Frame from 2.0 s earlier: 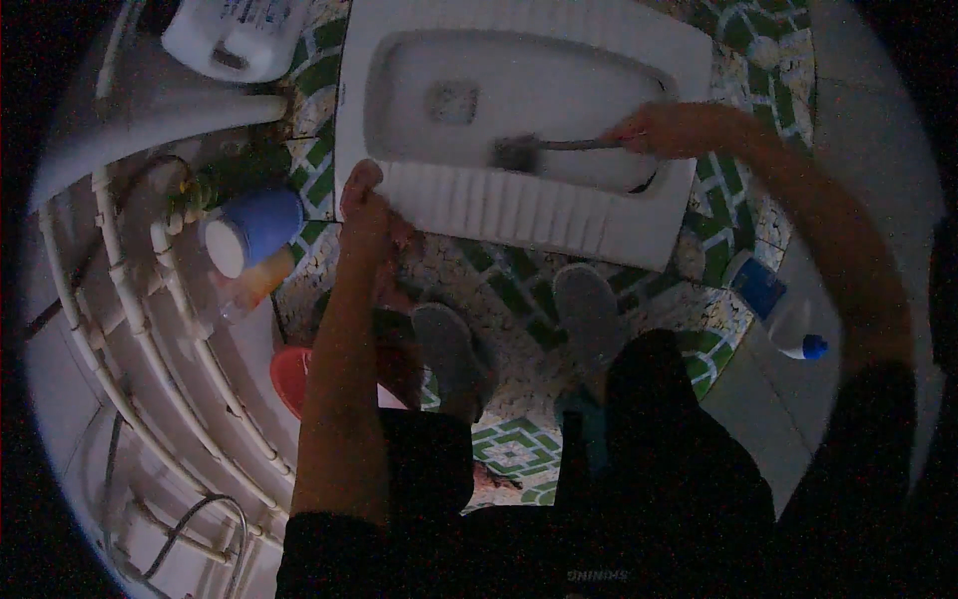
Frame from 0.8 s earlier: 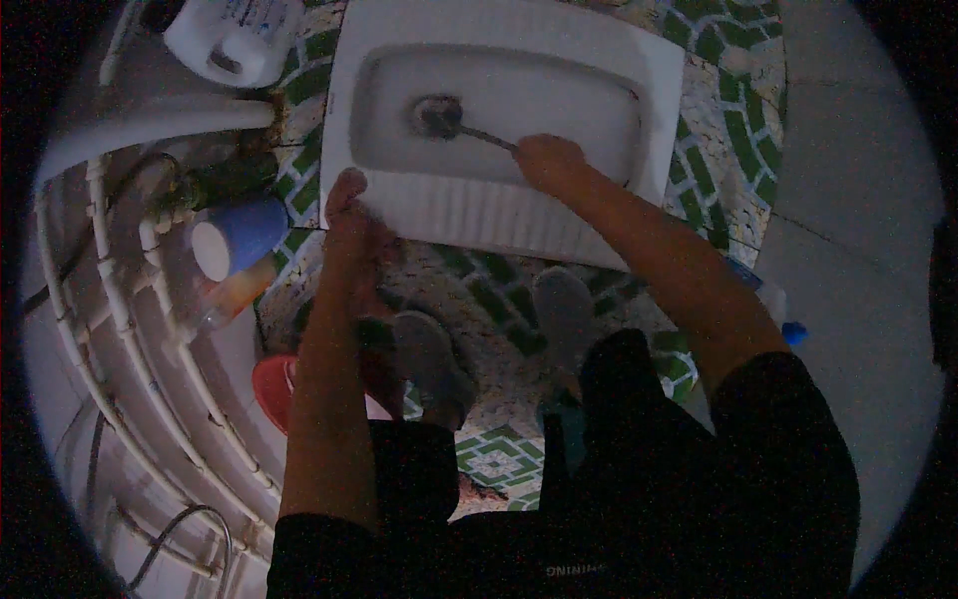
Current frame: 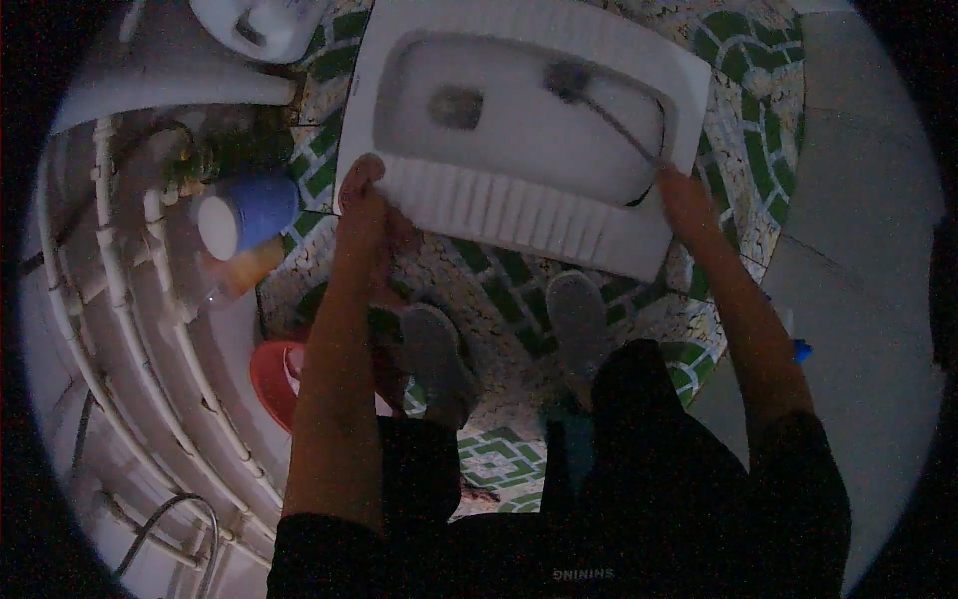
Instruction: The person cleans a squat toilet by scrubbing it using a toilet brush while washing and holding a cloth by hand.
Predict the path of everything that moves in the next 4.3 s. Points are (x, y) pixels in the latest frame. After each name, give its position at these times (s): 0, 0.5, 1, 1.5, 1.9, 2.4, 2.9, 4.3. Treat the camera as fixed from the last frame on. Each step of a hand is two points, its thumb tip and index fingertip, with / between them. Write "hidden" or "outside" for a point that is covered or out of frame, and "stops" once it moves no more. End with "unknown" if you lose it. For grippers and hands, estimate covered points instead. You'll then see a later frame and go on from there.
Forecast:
gray toilet brush: (602, 112) (520, 83) (458, 89) (456, 121) (449, 118) (475, 123) (464, 123) (456, 125)
left hand: (364, 192)/(381, 209) (370, 198)/(378, 203) (361, 188)/(364, 194) (370, 211)/(360, 206) (376, 222)/(365, 210) (375, 232)/(363, 212) (374, 228)/(359, 204) (376, 203)/(372, 194)
right hand: (653, 185)/(651, 171) (544, 104)/(534, 97) (501, 102)/(500, 102) (466, 128)/(464, 135) (445, 134)/(447, 137) (479, 148)/(476, 154) (486, 165)/(488, 162) (450, 143)/(460, 148)

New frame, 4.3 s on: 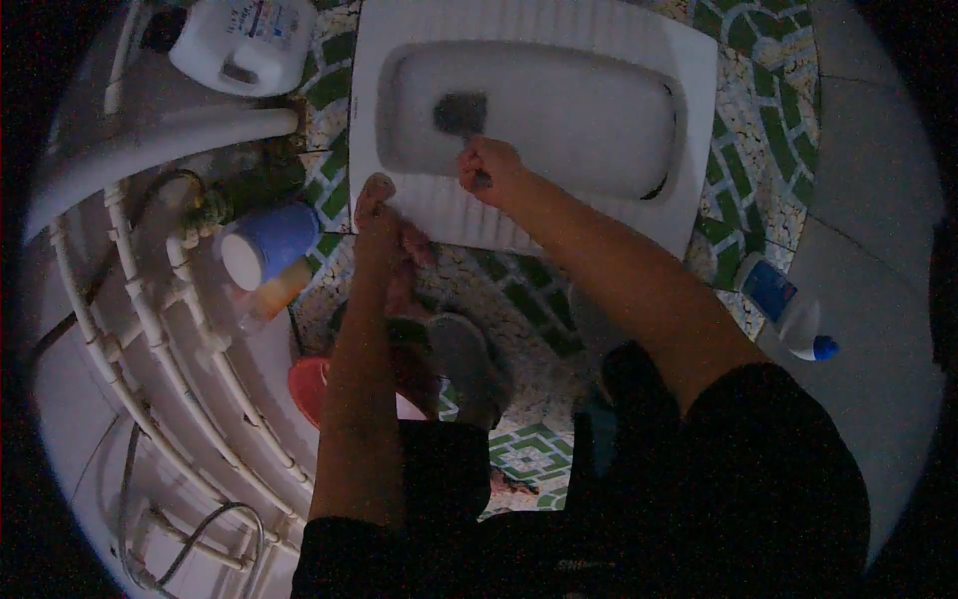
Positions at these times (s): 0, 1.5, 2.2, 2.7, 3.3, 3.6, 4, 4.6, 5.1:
gray toilet brush: (464, 132) (489, 118) (499, 125) (473, 142) (474, 136) (475, 134) (468, 136) (475, 124) (441, 137)
left hand: (398, 213)/(393, 205) (396, 222)/(391, 219) (389, 208)/(401, 216) (382, 216)/(386, 228) stops
right hand: (460, 150)/(471, 154) (513, 128)/(512, 126) (551, 164)/(520, 138) (525, 191)/(500, 153) (462, 162)/(461, 166) (470, 151)/(471, 154) (478, 149)/(475, 148) (471, 127)/(484, 131) (456, 144)/(466, 151)

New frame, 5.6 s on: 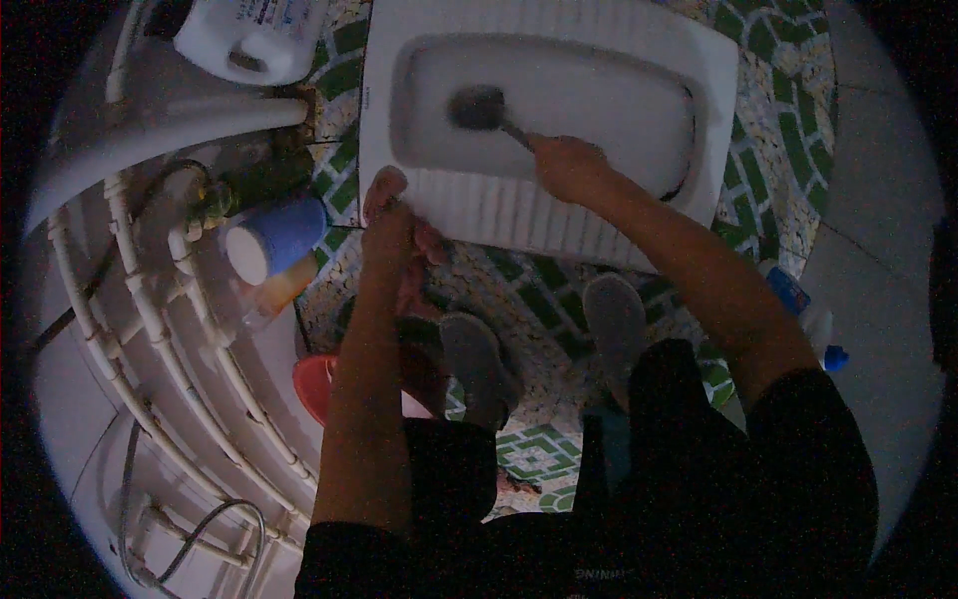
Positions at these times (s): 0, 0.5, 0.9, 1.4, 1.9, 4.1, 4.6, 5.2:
gray toilet brush: (507, 127) (491, 126) (469, 137) (493, 127) (486, 138) (549, 99) (595, 104) (560, 2)
pink cloth: (419, 240) (414, 235) (411, 241) (427, 229) (411, 238) (423, 237) (419, 237) (440, 228)
left hand: (411, 237)/(403, 227) (410, 230)/(403, 213) (396, 237)/(389, 222) (411, 231)/(406, 217) (408, 229)/(397, 215) (401, 205)/(407, 215) (406, 205)/(414, 217) (408, 200)/(414, 196)
right hand: (537, 156)/(529, 145) (499, 158)/(494, 161) (478, 168)/(476, 169) (469, 153)/(467, 148) (468, 170)/(472, 157) (625, 164)/(592, 126) (657, 181)/(639, 140) (619, 96)/(585, 40)

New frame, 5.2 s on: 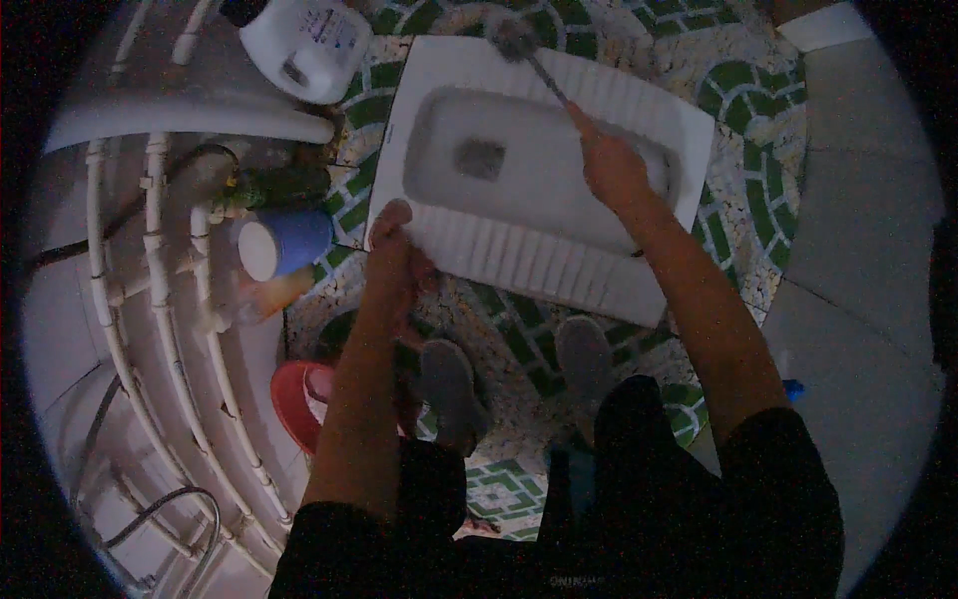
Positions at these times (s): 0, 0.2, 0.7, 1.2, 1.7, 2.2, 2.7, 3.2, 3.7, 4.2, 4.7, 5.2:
gray toilet brush: (546, 78) (510, 132) (423, 118) (503, 162) (650, 268) (683, 315) (672, 355) (673, 354) (675, 328) (704, 150) (648, 364) (610, 353)
pink cloth: (418, 270) (397, 274) (384, 296) (313, 416) (337, 523) (443, 568) (383, 551) (391, 478) (373, 481) (352, 498) (333, 497) (296, 495)
left hand: (393, 240)/(397, 238) (393, 251)/(391, 244) (384, 311)/(362, 291) (315, 451)/(266, 412) (289, 557)/(244, 498) (369, 594)/(319, 564) outside/(247, 502) (316, 531)/(279, 454) (290, 535)/(257, 452) (283, 547)/(253, 479) (275, 542)/(237, 467) (272, 526)/(251, 465)
right hand: (586, 163)/(562, 113) (578, 211)/(549, 164) (468, 175)/(454, 134) (545, 224)/(527, 182) (664, 309)/(664, 283) (676, 356)/(684, 321) (665, 403)/(686, 367) (673, 401)/(685, 357) (676, 392)/(687, 357) (697, 206)/(700, 174) (659, 432)/(668, 390) (664, 403)/(646, 376)

